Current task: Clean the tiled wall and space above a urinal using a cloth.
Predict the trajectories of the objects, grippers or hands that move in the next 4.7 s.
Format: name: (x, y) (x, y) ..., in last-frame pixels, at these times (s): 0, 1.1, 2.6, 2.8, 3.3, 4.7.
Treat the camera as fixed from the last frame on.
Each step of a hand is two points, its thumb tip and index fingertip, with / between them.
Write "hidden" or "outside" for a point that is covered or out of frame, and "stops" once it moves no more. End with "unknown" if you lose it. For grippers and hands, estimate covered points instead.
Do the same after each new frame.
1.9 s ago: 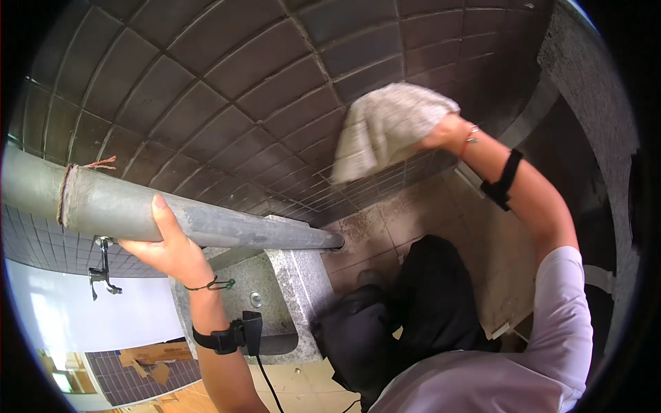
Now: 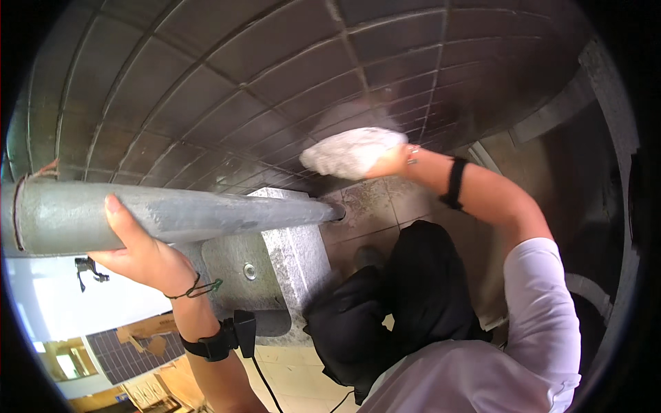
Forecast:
white cleaning cloth: (351, 152) (370, 156) (293, 178) (302, 179) (425, 132) (379, 158)
right hand: (347, 161)/(324, 150) (365, 162)/(350, 152) (307, 193)/(291, 189) (313, 184)/(296, 183) (423, 143)/(405, 131) (383, 157)/(372, 155)

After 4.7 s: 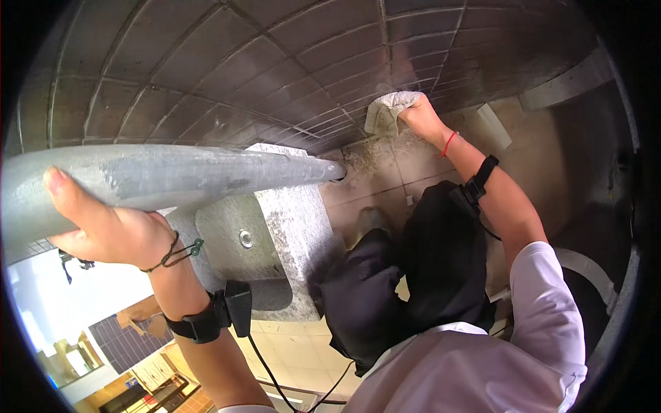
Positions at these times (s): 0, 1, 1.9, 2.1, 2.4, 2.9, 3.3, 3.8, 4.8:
white cleaning cloth: (388, 109) (289, 136) (397, 102) (366, 113) (362, 121) (406, 106) (415, 97) (432, 98) (411, 101)
right hand: (393, 109)/(380, 106) (288, 146)/(274, 141) (393, 104)/(379, 96) (334, 129)/(322, 130) (378, 111)/(364, 105) (425, 94)/(412, 90) (423, 91)/(414, 92) (435, 96)/(426, 91) (410, 99)/(402, 101)

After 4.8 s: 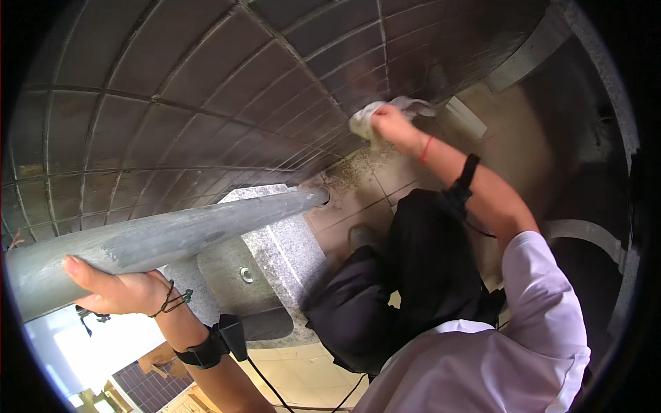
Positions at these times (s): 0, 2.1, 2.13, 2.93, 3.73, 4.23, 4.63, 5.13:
white cleaning cloth: (370, 117) (277, 177) (274, 179) (296, 167) (306, 163) (296, 175) (280, 183) (303, 166)
left hand: (69, 262)/(70, 254) (67, 268)/(83, 250) (67, 269)/(83, 250) (70, 256)/(61, 250) (71, 258)/(63, 251) (68, 264)/(66, 247) (66, 273)/(84, 255) (66, 268)/(84, 249)
right hand: (369, 115)/(362, 119) (278, 185)/(270, 189) (276, 187)/(269, 190) (297, 169)/(285, 166) (292, 173)/(287, 176) (286, 175)/(285, 177) (275, 185)/(277, 189) (301, 168)/(303, 171)

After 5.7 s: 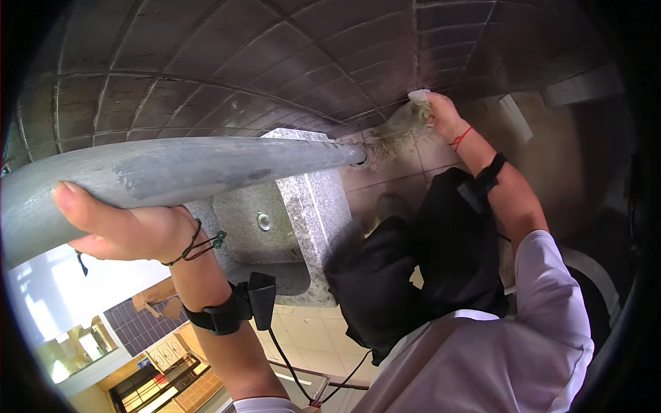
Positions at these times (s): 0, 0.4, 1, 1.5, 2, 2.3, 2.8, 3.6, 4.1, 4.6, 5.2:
white cleaning cloth: (411, 112) (416, 109) (465, 98) (580, 119) (536, 175) (528, 160) (464, 96) (445, 98) (482, 91) (472, 91) (517, 28)
left hand: (62, 194)/(69, 182) (66, 194)/(66, 186) (64, 195)/(70, 189) (62, 194)/(64, 190) (61, 185)/(72, 188) (60, 193)/(65, 196) (61, 200)/(69, 193) (62, 204)/(72, 189) (64, 185)/(78, 176) (64, 193)/(69, 184) (79, 190)/(75, 192)
right hand: (417, 95)/(412, 96) (417, 95)/(412, 95) (481, 77)/(474, 76) (599, 136)/(587, 110) (552, 162)/(542, 146) (553, 179)/(542, 159) (483, 87)/(478, 82) (448, 99)/(457, 94) (471, 88)/(472, 75) (470, 84)/(467, 75) (507, 13)/outside

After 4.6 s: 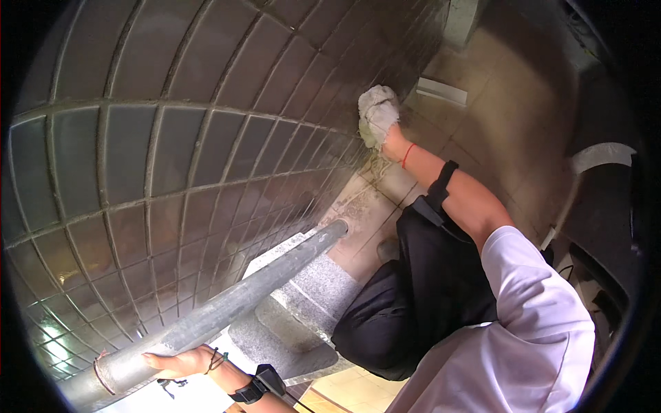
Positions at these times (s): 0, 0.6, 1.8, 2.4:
white cleaning cloth: (377, 114) (286, 97) (327, 94) (369, 133)
right hand: (371, 109)/(363, 104) (266, 101)/(254, 82) (310, 110)/(297, 91) (359, 136)/(355, 133)

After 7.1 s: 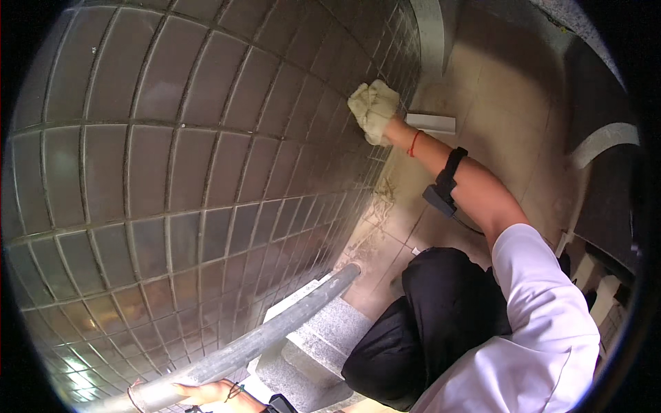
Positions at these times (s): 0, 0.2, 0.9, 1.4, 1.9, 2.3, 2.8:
white cleaning cloth: (373, 108) (392, 114) (379, 116) (374, 133) (394, 165) (447, 194) (416, 58)
right hand: (373, 116)/(369, 108) (388, 108)/(378, 92) (381, 92)/(369, 95) (369, 108)/(362, 113) (382, 150)/(372, 153) (439, 176)/(437, 186) (403, 56)/(399, 60)

